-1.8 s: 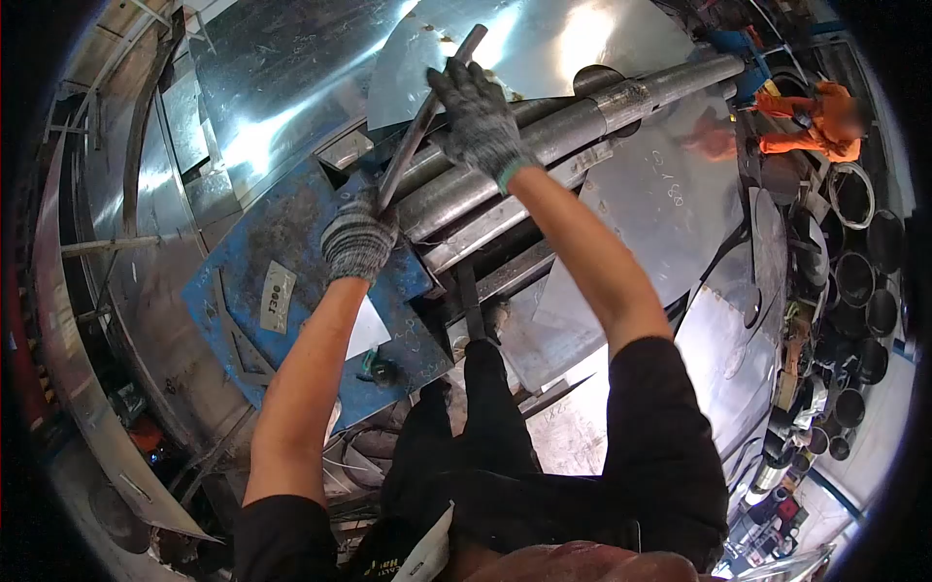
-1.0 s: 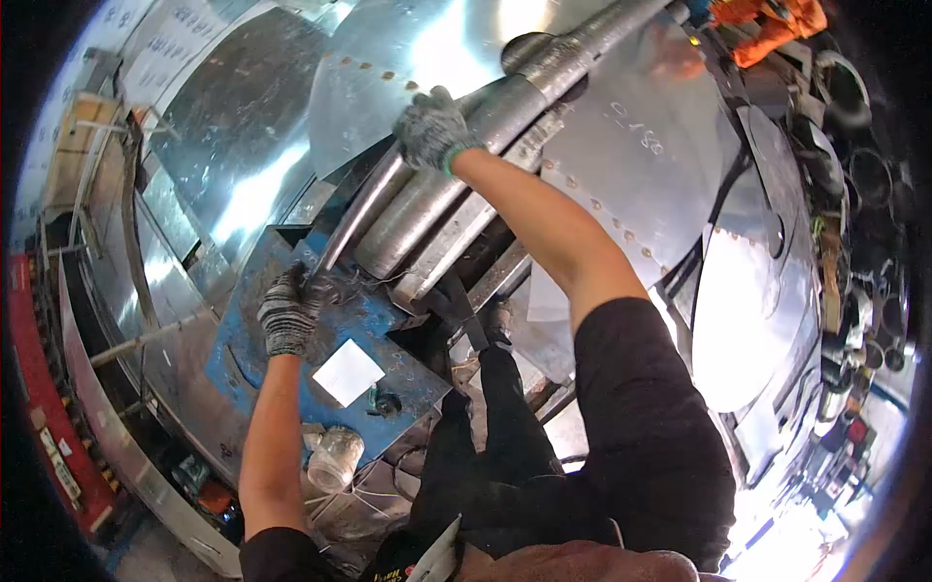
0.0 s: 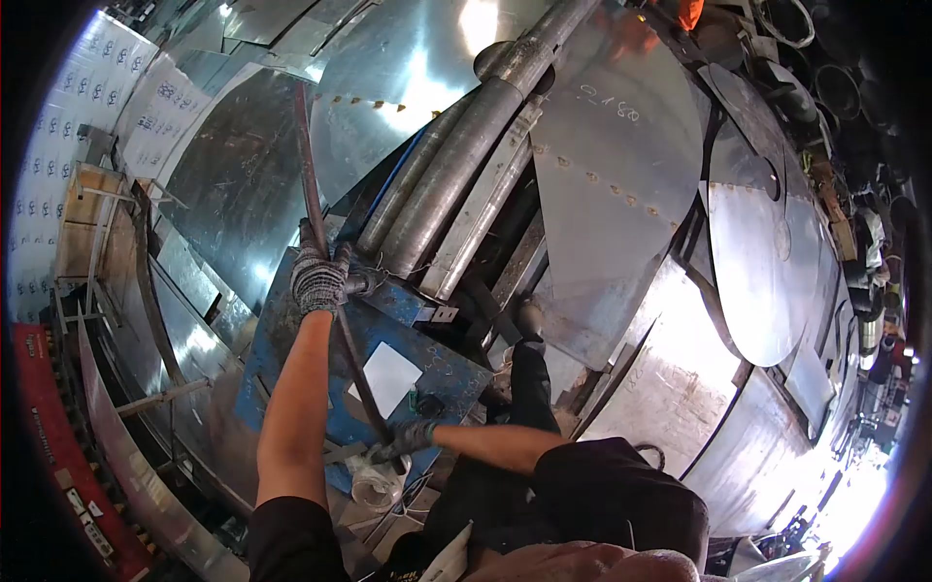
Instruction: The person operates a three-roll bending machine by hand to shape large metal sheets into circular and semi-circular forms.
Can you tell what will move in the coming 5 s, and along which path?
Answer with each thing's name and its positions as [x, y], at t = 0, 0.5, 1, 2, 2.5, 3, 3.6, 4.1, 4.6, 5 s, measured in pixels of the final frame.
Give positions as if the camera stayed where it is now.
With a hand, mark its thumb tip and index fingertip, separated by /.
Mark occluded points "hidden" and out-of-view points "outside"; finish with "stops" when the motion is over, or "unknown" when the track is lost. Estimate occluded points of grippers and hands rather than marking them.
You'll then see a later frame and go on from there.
long steel crank bar: [326, 274] [319, 254] [321, 248] [324, 282] [341, 297] [340, 319] [332, 295] [332, 289] [331, 286] [340, 303]
left hand: [346, 248]/[303, 222] [334, 244]/[305, 220] [334, 240]/[311, 228] [326, 241]/[313, 230] [366, 272]/[316, 244] [433, 473]/[412, 457] [432, 525]/[428, 516] [390, 486]/[389, 479] [424, 528]/[419, 520] [416, 496]/[401, 481]
right hand: [389, 451]/[385, 441] [347, 183]/[331, 146] [320, 126]/[318, 124] [486, 366]/[503, 353] [432, 423]/[445, 409] [451, 463]/[459, 442] [428, 452]/[440, 440] [429, 449]/[437, 429] [378, 462]/[394, 471] [428, 407]/[422, 386]

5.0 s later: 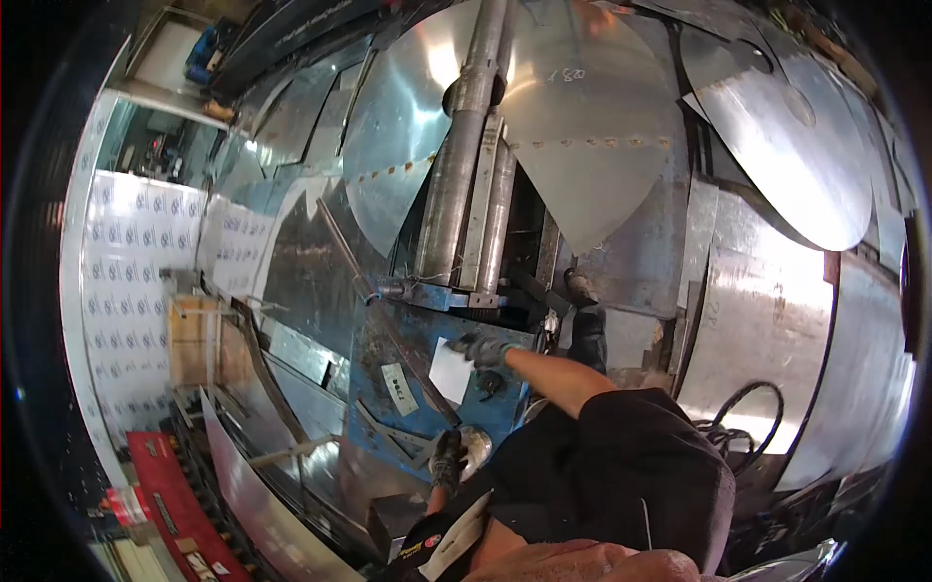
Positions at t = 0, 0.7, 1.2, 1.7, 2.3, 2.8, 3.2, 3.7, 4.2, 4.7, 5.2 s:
long steel crank bar: [366, 290] [369, 287] [378, 290] [390, 299] [365, 289] [393, 301] [375, 274] [365, 290] stops
left hand: [453, 437]/[448, 431] [454, 374]/[436, 369] [421, 388]/[420, 396] [373, 396]/[365, 391] [334, 292]/[328, 293] [476, 468]/[479, 465] [438, 537]/[429, 541] [430, 546]/[425, 543] [415, 547]/[417, 542] [417, 546]/[421, 541] [412, 544]/[406, 543]
right hand: [454, 357]/[456, 348] [651, 376]/[648, 389] [456, 248]/[466, 243] [365, 181]/[352, 170] [454, 311]/[474, 311] [469, 332]/[478, 326] [488, 325]/[482, 318] [501, 350]/[515, 325] [562, 356]/[587, 344] [573, 332]/[585, 326] [691, 300]/[698, 309]

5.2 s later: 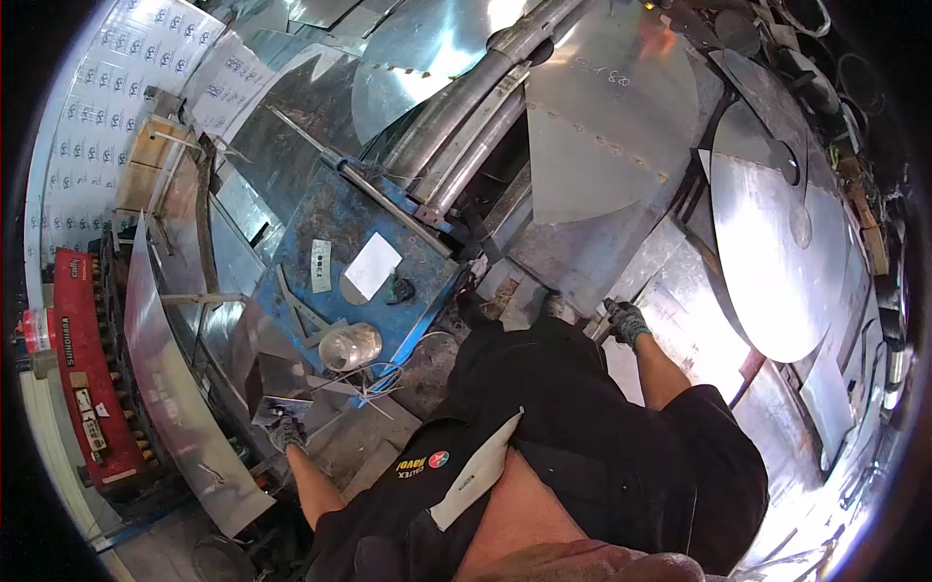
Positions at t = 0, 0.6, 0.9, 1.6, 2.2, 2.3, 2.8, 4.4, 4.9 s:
left hand: [281, 412]/[275, 410] [281, 408]/[292, 414] [286, 412]/[293, 417] [355, 415]/[349, 418] [489, 258]/[486, 263] [507, 233]/[501, 235] [528, 193]/[519, 195] [529, 188]/[519, 196] [578, 192]/[557, 197]
right hand: [606, 298]/[610, 310] [603, 280]/[606, 291] [579, 261]/[585, 273] [549, 222]/[558, 233] [563, 202]/[565, 219] [574, 198]/[577, 215] [619, 215]/[614, 208] [629, 178]/[617, 182] [674, 151]/[671, 163]

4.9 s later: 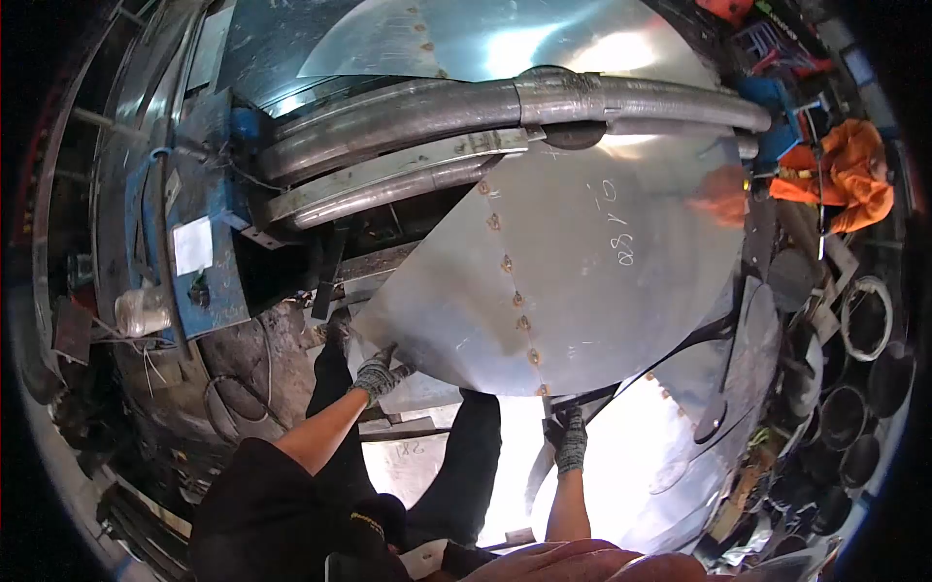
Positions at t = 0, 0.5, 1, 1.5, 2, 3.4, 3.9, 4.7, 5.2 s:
long steel crank bar: [162, 148] [162, 148] [161, 137] [170, 134] [165, 129] [164, 150] stops
round welded metal sheet with chalk marking: [582, 189] [584, 191] [584, 191] [584, 191] [584, 191] [605, 229] [592, 198] [543, 204] [543, 204]
left hand: [410, 366]/[391, 341] [206, 326]/[216, 329] [160, 110]/[156, 109] [172, 112]/[166, 115] [174, 107]/[163, 106] [357, 278]/[357, 259] [378, 318]/[357, 292] [86, 375]/[89, 380] [74, 361]/[76, 357]
right hand: [575, 410]/[563, 409] [442, 498]/[445, 495] [348, 530]/[358, 525] [347, 461]/[356, 465] [348, 254]/[356, 262] [554, 399]/[535, 390] [558, 411]/[552, 410] [730, 325]/[732, 293] [521, 484]/[520, 451]

